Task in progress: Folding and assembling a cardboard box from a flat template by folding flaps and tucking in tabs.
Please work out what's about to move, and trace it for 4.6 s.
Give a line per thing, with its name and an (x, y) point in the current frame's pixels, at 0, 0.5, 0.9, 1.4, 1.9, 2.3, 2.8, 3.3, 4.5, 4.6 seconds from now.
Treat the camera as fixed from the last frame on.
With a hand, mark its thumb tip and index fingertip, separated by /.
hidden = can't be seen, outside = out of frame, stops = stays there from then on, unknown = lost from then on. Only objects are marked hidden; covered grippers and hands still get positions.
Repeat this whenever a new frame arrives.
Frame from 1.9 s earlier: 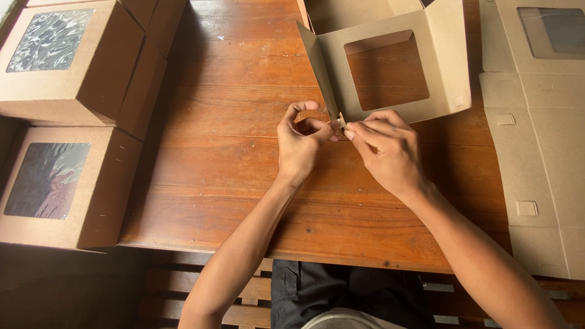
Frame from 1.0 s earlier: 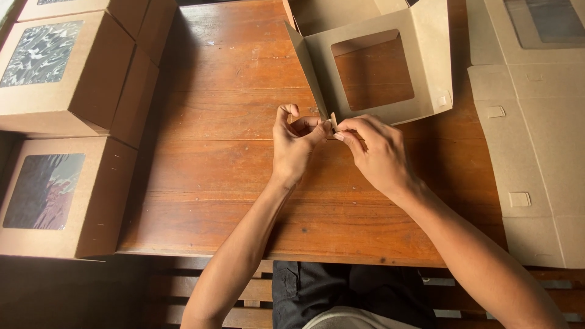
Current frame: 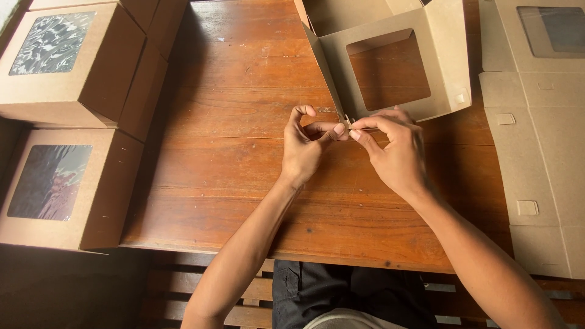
brown cardboard box with window lid: (380, 40) (381, 42) (382, 40) (383, 39) (378, 43) (377, 43) (381, 48) stops
left hand: (344, 124)/(318, 112) (341, 124)/(314, 116) (344, 121)/(314, 114) (340, 123)/(340, 108) (344, 126)/(342, 105) (331, 128)/(320, 109) (353, 149)/(360, 141) (353, 166)/(360, 148) (353, 148)/(360, 154) (350, 143)/(355, 151)
right hand: (355, 132)/(356, 127) (353, 130)/(350, 129) (349, 136)/(348, 129) (355, 130)/(357, 123) (351, 135)/(351, 126) (346, 150)/(339, 145) (366, 141)/(364, 145) (369, 147)/(369, 153) (370, 135)/(367, 138) (372, 134)/(371, 135)

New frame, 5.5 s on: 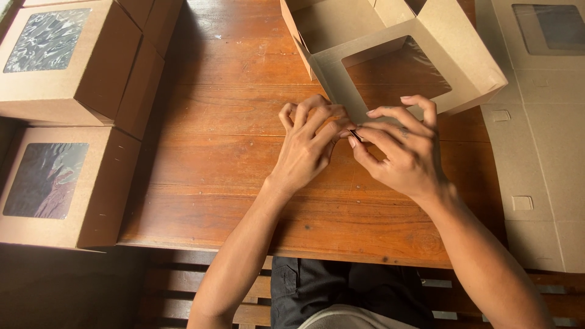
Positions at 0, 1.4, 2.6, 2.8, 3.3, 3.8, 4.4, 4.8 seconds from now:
brown cardboard box with window lid: (380, 48) (379, 42) (375, 48) (377, 54) (383, 57) (389, 52) (391, 58) (392, 58)
left hand: (329, 124)/(348, 124) (351, 136)/(353, 130) (349, 144)/(345, 156) (357, 152)/(350, 159) (357, 151)/(346, 159) (357, 164)/(355, 133) (362, 166)/(356, 155) (354, 162)/(349, 153)
right hand: (354, 131)/(357, 134) (358, 137)/(362, 146) (361, 147)/(360, 148) (362, 162)/(356, 161) (354, 160)/(358, 166) (352, 150)/(359, 158) (358, 157)/(360, 165) (354, 159)/(355, 165)

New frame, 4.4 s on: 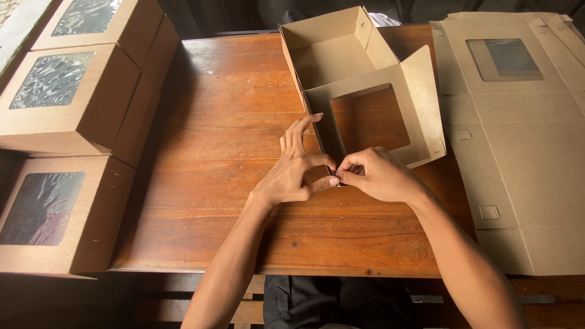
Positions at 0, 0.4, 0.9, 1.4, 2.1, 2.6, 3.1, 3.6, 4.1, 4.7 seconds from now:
brown cardboard box with window lid: (359, 89) (361, 88) (363, 89) (364, 89) (370, 89) (371, 89) (368, 90) (367, 85) (368, 80) (367, 81)
left hand: (341, 183)/(336, 173) (335, 180)/(330, 172) (329, 183)/(327, 177) (328, 180)/(326, 177) (330, 180)/(327, 174) (341, 196)/(333, 183) (332, 182)/(332, 177) (329, 168)/(326, 155) (327, 149)/(322, 159) (329, 158)/(329, 173)
right hand: (338, 175)/(341, 183) (335, 177)/(336, 183) (337, 179)/(338, 186) (338, 179)/(336, 183) (338, 178)/(336, 181) (341, 180)/(340, 182) (339, 178)/(335, 175) (339, 159)/(335, 166) (326, 165)/(330, 161) (340, 163)/(334, 167)

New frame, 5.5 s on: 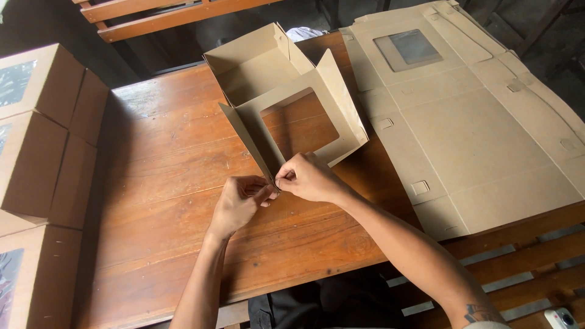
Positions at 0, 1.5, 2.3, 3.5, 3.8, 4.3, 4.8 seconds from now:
brown cardboard box with window lid: (287, 98) (275, 102) (269, 112) (272, 109) (274, 109) (271, 110) (269, 106)
left hand: (277, 187)/(277, 191) (272, 191)/(269, 177) (281, 216)/(273, 193) (284, 202)/(283, 195) (286, 203)/(288, 197) (283, 202)/(283, 195) (283, 207)/(271, 192)
right hand: (278, 183)/(276, 185) (274, 188)/(282, 187) (276, 195)/(282, 202) (286, 195)/(287, 195) (290, 195)/(287, 195) (283, 190)/(286, 195) (274, 194)/(281, 201)

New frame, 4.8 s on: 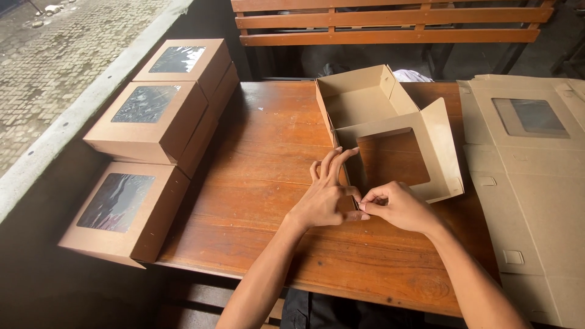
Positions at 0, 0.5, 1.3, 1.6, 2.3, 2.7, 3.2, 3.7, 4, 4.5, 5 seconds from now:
brown cardboard box with window lid: (384, 131) (390, 124) stops
left hand: (365, 222)/(357, 205) (351, 183)/(341, 153) (347, 192)/(346, 163) (347, 188)/(350, 162) (355, 189)/(351, 201) (356, 191)/(351, 203) (357, 194)/(351, 201) (357, 197)/(352, 201) (357, 196)/(352, 202) (349, 197)/(352, 191) (354, 190)/(354, 180)
right hand: (359, 207)/(363, 216) (360, 192)/(363, 197) (358, 197)/(357, 199) (359, 194)/(359, 198) (363, 191)/(361, 196) (367, 190)/(366, 197) (364, 192)/(362, 198) (364, 192)/(364, 197) (363, 192)/(362, 198) (367, 191)/(367, 196) (362, 193)/(361, 197)

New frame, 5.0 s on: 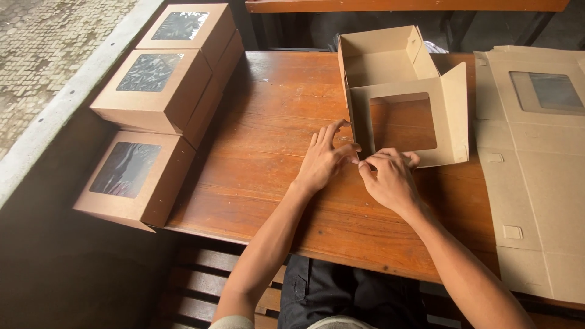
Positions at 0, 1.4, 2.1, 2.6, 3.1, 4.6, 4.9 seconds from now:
brown cardboard box with window lid: (399, 95) (396, 93) (393, 95) (391, 94) (381, 96) (393, 125) (387, 114)
left hand: (356, 162)/(357, 152) (355, 157)/(358, 152) (358, 160)/(357, 155) (351, 155)/(353, 150) (330, 134)/(335, 135) (333, 145)/(315, 110) (335, 143)/(307, 116)
right hand: (364, 165)/(363, 170) (364, 167)/(369, 166) (364, 168)/(368, 171) (353, 164)/(363, 162) (458, 114)/(471, 97) (407, 147)/(430, 133) (409, 142)/(428, 117)

